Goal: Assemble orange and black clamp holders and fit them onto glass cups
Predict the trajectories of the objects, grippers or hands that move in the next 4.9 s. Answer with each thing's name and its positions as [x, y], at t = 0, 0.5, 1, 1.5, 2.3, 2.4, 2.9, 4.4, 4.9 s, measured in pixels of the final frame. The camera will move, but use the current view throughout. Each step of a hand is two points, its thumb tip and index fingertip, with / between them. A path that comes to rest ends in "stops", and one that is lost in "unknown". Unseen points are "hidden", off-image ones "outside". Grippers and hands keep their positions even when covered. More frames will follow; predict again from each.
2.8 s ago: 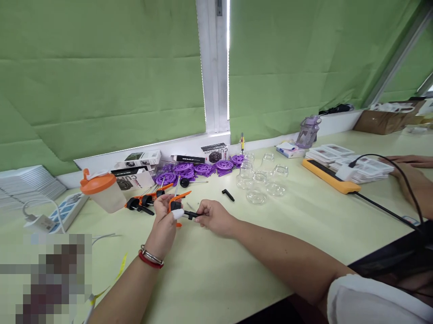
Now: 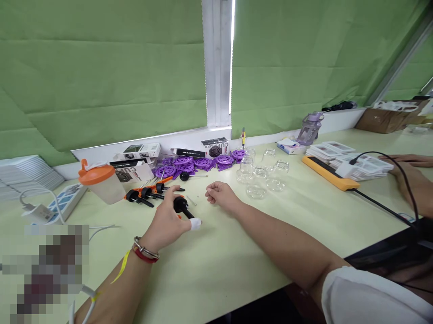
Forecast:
orange and black clamp assembly: [181, 206] [186, 225] [188, 228] [187, 228] [190, 232] stops
tiny metal pin: [198, 197] [198, 197] [201, 202] [207, 183] [195, 220] [195, 220] hidden hidden hidden
left hand: [197, 221]/[182, 188] [191, 216]/[190, 207] [192, 214]/[191, 213] [191, 213]/[192, 214] [194, 215]/[194, 220] [194, 216]/[192, 220] [195, 217]/[191, 221] [195, 219]/[193, 220] [191, 215]/[192, 218]
right hand: [204, 192]/[205, 193] [203, 198]/[198, 195] [203, 201]/[202, 203] [208, 187]/[208, 184] [197, 222]/[194, 220] [196, 223]/[194, 219] [195, 230]/[192, 223] [196, 232]/[194, 222] [195, 233]/[194, 220]

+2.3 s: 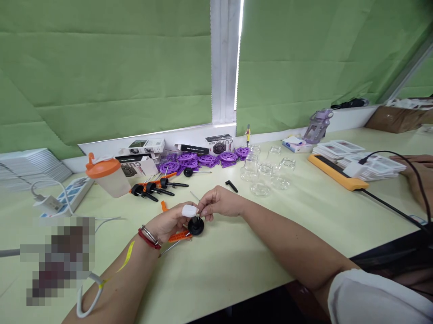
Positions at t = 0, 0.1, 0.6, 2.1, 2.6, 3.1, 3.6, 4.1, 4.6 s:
right hand: [201, 217]/[197, 215] [200, 218]/[198, 214] [198, 224]/[196, 217] [200, 227]/[197, 217] [199, 228]/[198, 215] [198, 226]/[199, 215] stops

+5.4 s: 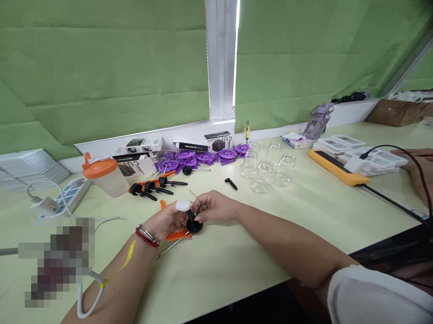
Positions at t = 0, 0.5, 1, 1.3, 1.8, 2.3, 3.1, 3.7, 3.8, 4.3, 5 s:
orange and black clamp assembly: [193, 225] [192, 225] [191, 225] [191, 225] [190, 226] [188, 219] [180, 187] [166, 181] [161, 174] [169, 168] [172, 179]
right hand: [196, 223]/[194, 214] [196, 222]/[194, 214] [196, 224]/[195, 214] [195, 223]/[195, 213] [195, 222]/[195, 212] [193, 211]/[195, 204] [201, 190]/[200, 194] [208, 184]/[205, 173] [210, 184]/[206, 174] [210, 175]/[205, 173] [213, 174]/[207, 173]

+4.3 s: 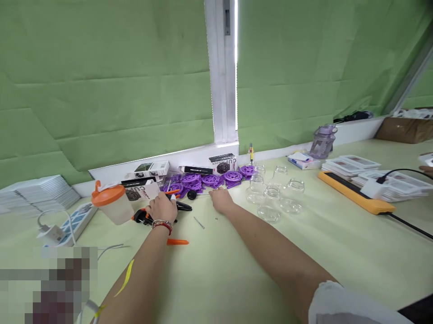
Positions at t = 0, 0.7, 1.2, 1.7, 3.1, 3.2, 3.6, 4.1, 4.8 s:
orange and black clamp assembly: [175, 197] [176, 210] stops
black round knob with metal rod: [192, 194] [192, 192] [146, 213] [151, 219] [197, 246] [196, 246] [174, 229] [171, 226] [180, 230]
orange curved handle: [177, 242] [177, 242] [167, 250] [209, 207] [212, 256] [211, 259] [180, 230] [176, 227] [187, 230]
thin metal spring: [199, 222] [199, 222] [199, 222] [199, 222] [199, 222] [199, 222] [199, 222] [198, 223] [203, 241]
left hand: [172, 199]/[167, 197] [178, 195]/[176, 194] [160, 207]/[155, 207] [166, 214]/[158, 208] [201, 229]/[203, 219] [195, 223]/[203, 221] [172, 215]/[177, 212] [167, 215]/[171, 213] [177, 217]/[182, 215]
right hand: [216, 200]/[211, 197] [219, 199]/[213, 198] [181, 236]/[185, 232] [212, 211]/[215, 218] [217, 243]/[220, 252] [217, 245]/[220, 254] [208, 231]/[207, 230] [207, 230]/[205, 234] [216, 247]/[215, 247]

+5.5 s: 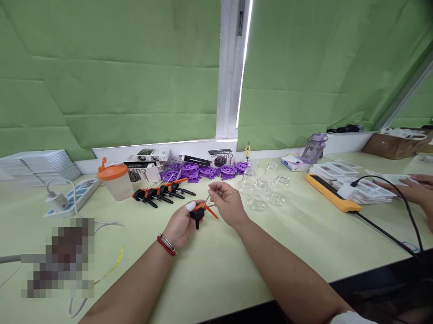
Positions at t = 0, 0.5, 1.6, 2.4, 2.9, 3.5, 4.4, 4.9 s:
black round knob with metal rod: [198, 214] [203, 218] [199, 216] [200, 227] [191, 211] [183, 209] [183, 204] [183, 203]
orange curved handle: [208, 209] [214, 213] hidden hidden [196, 201] [188, 195] stops
black plastic lever: [229, 198] [229, 198] [229, 198] [229, 198] [227, 194] [203, 210] stops
left hand: [197, 202]/[203, 201] [204, 204]/[210, 205] [197, 200]/[202, 202] [209, 219]/[208, 212] [197, 203]/[195, 204] [188, 196]/[186, 199] [193, 210]/[188, 198] [195, 210]/[188, 198]
right hand: [209, 192]/[208, 188] [208, 192]/[209, 192] [196, 224]/[191, 210] [201, 221]/[190, 216] [229, 200]/[229, 198] [205, 213]/[202, 212] stops

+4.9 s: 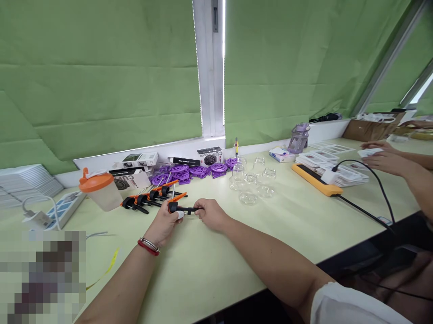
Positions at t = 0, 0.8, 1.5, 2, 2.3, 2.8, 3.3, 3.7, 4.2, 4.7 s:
black round knob with metal rod: [173, 207] [172, 198] [180, 199] [180, 203] [184, 217] [187, 227] stops
orange curved handle: [179, 197] hidden hidden hidden [171, 231] [172, 239] stops
black plastic lever: [194, 210] [184, 214] [190, 216] [189, 213] hidden hidden hidden hidden hidden hidden
tiny metal pin: hidden hidden hidden hidden [201, 203] [202, 206] [189, 212] [188, 217] hidden hidden
left hand: [185, 212]/[179, 201] [180, 205]/[170, 190] [197, 219]/[178, 186] [194, 219]/[178, 190] [185, 207]/[183, 200] [186, 209]/[191, 212] [185, 209]/[193, 212] [187, 210]/[193, 216] [189, 213]/[193, 218] [190, 213]/[193, 217]
right hand: [197, 213]/[192, 212] [181, 218]/[183, 219] [186, 210]/[185, 216] [192, 202]/[191, 208] [207, 198]/[203, 196] [203, 205]/[201, 207] [191, 212]/[189, 211] [188, 220]/[189, 216] [187, 225]/[188, 220] [188, 227]/[190, 220]

